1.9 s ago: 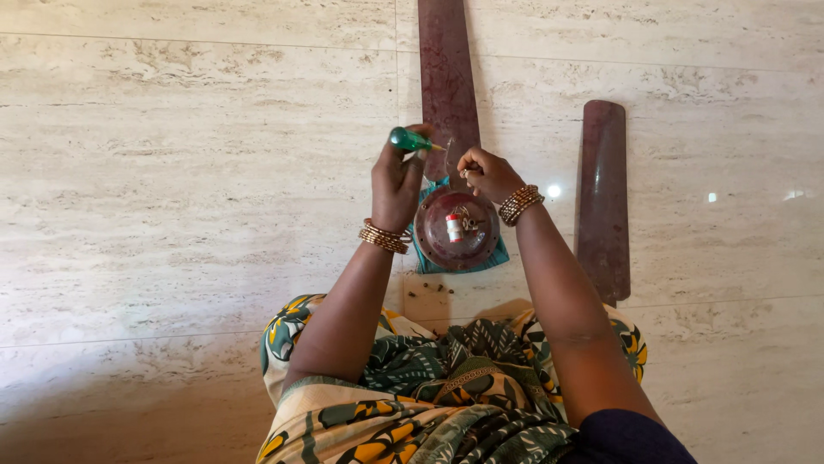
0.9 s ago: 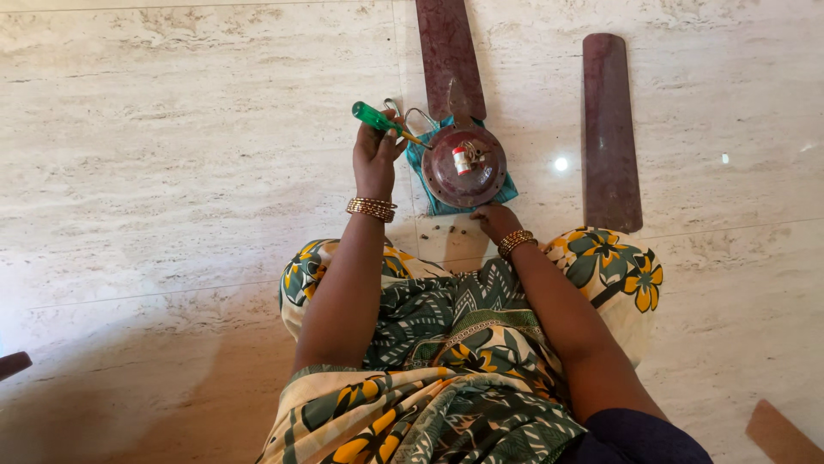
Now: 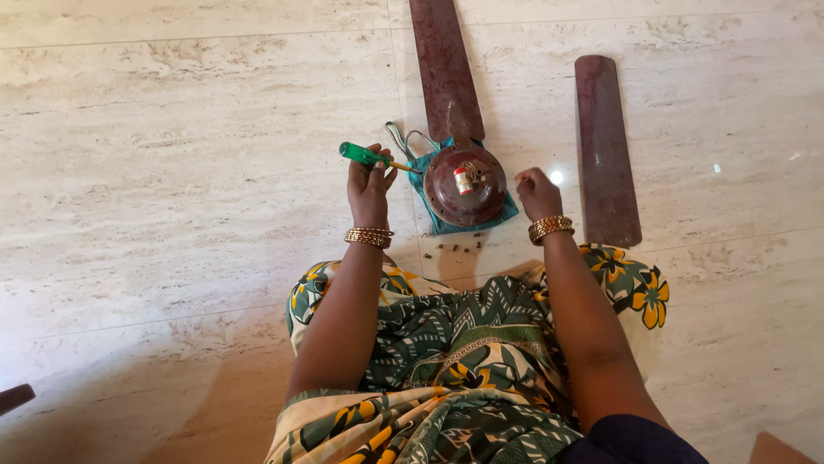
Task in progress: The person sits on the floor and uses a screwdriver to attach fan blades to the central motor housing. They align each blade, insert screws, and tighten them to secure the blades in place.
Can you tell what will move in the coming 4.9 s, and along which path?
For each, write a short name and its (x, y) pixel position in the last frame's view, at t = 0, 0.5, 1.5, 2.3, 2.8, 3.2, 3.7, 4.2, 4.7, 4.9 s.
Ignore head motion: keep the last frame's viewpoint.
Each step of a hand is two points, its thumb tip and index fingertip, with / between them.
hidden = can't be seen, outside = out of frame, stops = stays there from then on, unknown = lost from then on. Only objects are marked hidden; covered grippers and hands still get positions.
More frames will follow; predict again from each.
maroon fan blade: (444, 54) (442, 37) (649, 157) (634, 147) (627, 143) (626, 143) (627, 140) (611, 133) (595, 136) (596, 135)
maroon fan blade: (605, 152) (605, 152) (605, 152) (605, 152) (605, 152) (605, 152) (605, 152) (586, 131) (634, 131) (634, 130)
right hand: (521, 182)/(519, 183) (478, 113)/(486, 109) (674, 235)/(669, 223) (635, 255)/(642, 232) (646, 224)/(651, 205) (642, 224)/(651, 204) (592, 201)/(642, 169) (575, 192)/(627, 157) (563, 193)/(614, 161) (566, 191)/(622, 162)

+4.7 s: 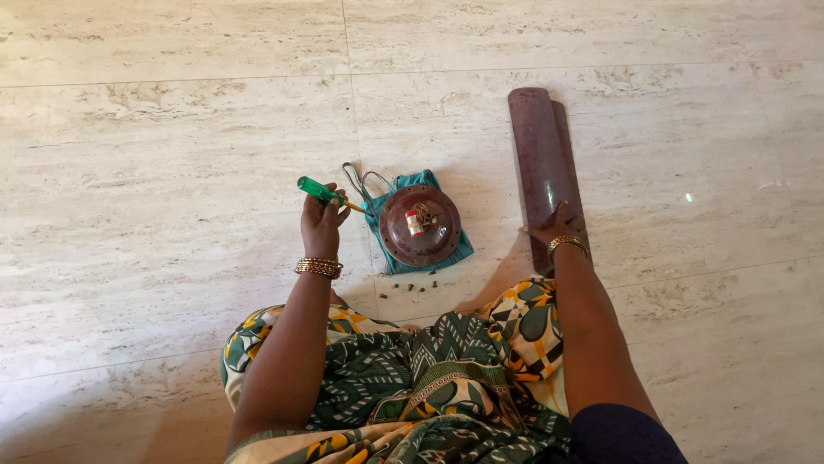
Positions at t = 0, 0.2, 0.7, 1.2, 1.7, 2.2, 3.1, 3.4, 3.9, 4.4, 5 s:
green-handled screwdriver: (332, 196) (332, 196) (334, 196) (406, 203) (435, 220) (459, 239) (460, 232) (449, 246) (447, 253) (456, 248) (458, 242)
left hand: (334, 199)/(332, 186) (334, 199)/(331, 186) (337, 199)/(335, 184) (405, 213)/(407, 191) (422, 223)/(425, 201) (399, 207)/(394, 190) (402, 267)/(392, 233) stops
right hand: (520, 229)/(566, 198) (523, 227)/(573, 199) (522, 228)/(571, 198) (462, 217)/(471, 173) (446, 230)/(453, 214) (471, 251)/(472, 238) (470, 249)/(467, 232) (466, 258)/(463, 242) (465, 266)/(461, 250) (472, 259)/(470, 244) (472, 257)/(470, 242)

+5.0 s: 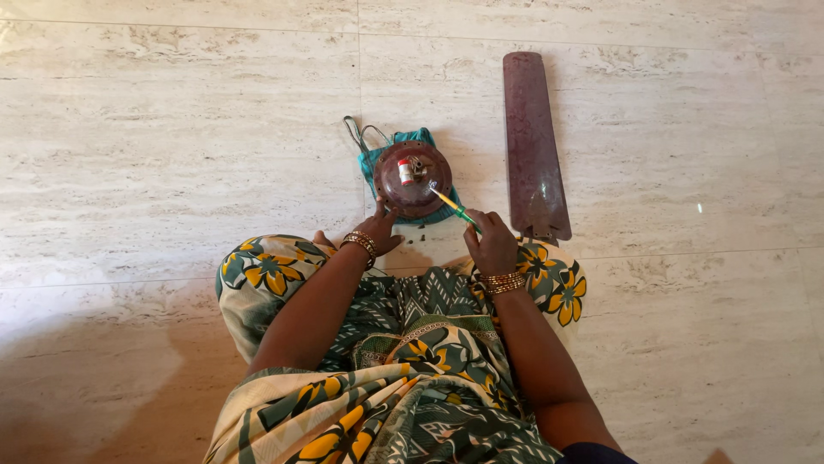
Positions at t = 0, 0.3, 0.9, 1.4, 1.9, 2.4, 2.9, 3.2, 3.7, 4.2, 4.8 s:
right hand: (469, 225)/(469, 211) (469, 223)/(468, 209) (469, 225)/(467, 212) (469, 227)/(467, 215) (473, 224)/(472, 211) (473, 224)/(473, 210) (476, 219)/(475, 205) (468, 217)/(468, 203) (462, 223)/(464, 209) (455, 235)/(454, 221) (465, 228)/(466, 216)

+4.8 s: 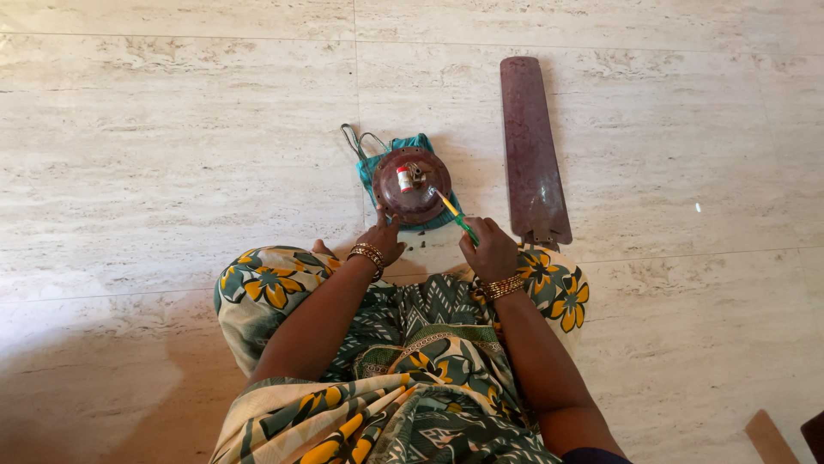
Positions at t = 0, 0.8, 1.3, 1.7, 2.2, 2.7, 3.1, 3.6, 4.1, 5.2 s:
green-handled screwdriver: (457, 217) (454, 220) (460, 214) (453, 222) (443, 223) (450, 221) (476, 203) (463, 207) (444, 218) (447, 210)
right hand: (465, 233)/(466, 221) (463, 234)/(464, 223) (470, 227)/(471, 218) (462, 232)/(462, 224) (454, 235)/(455, 225) (453, 238)/(456, 223) (481, 219)/(488, 206) (463, 227)/(469, 212) (450, 236)/(456, 218) (457, 230)/(460, 213)

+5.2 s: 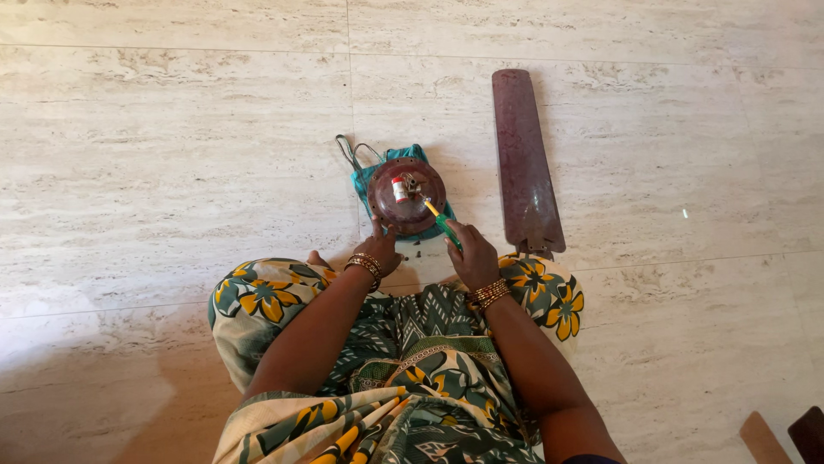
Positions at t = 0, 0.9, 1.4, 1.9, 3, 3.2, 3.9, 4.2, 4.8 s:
green-handled screwdriver: (439, 218) (443, 222) (418, 231) (418, 228) (385, 215) (382, 210) (383, 207) (376, 210) (391, 202)
left hand: (401, 259)/(391, 226) (392, 243)/(379, 209) (401, 251)/(380, 218) stops
right hand: (449, 238)/(452, 221) (456, 238)/(459, 225) (430, 255)/(426, 234) (428, 255)/(422, 231) (384, 223)/(387, 206) (380, 219)/(386, 208) (381, 219)/(386, 203) (376, 224)/(380, 207) (393, 213)/(397, 197)

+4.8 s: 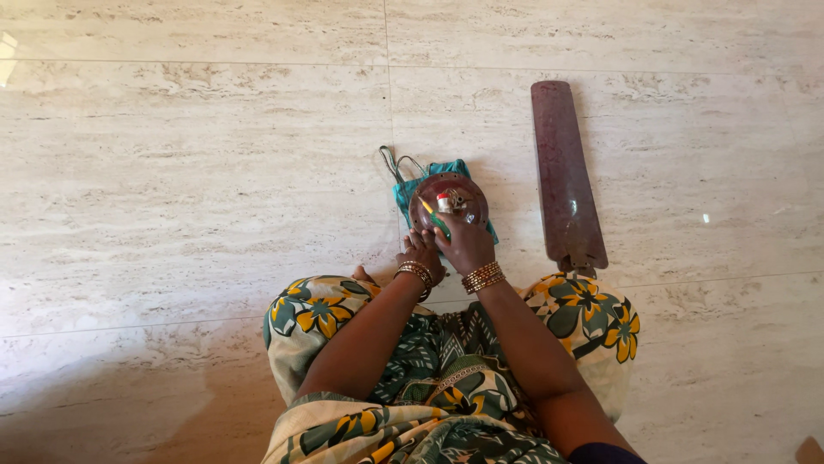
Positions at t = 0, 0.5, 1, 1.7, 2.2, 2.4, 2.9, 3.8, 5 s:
green-handled screwdriver: (434, 217) (430, 227) (433, 244) (481, 237) (516, 225) (529, 228) (626, 223) hidden (490, 226)
maroon fan blade: (566, 175) (566, 175) (566, 175) (566, 175) (566, 175) (566, 175) (566, 175) (559, 169) (369, 201)
left hand: (441, 269)/(422, 230) (447, 269)/(430, 230) (447, 274)/(431, 249) (433, 268)/(419, 238) (449, 263)/(437, 233) (441, 264)/(429, 240) (438, 269)/(425, 251) (444, 276)/(424, 246) (439, 270)/(459, 217)
right hand: (437, 227)/(440, 211) (441, 231)/(440, 218) (443, 246)/(441, 235) (490, 254)/(491, 239) (515, 238)/(522, 226) (536, 235)/(539, 228) (612, 222)/(627, 218) (545, 244)/(591, 216) (477, 224)/(480, 214)

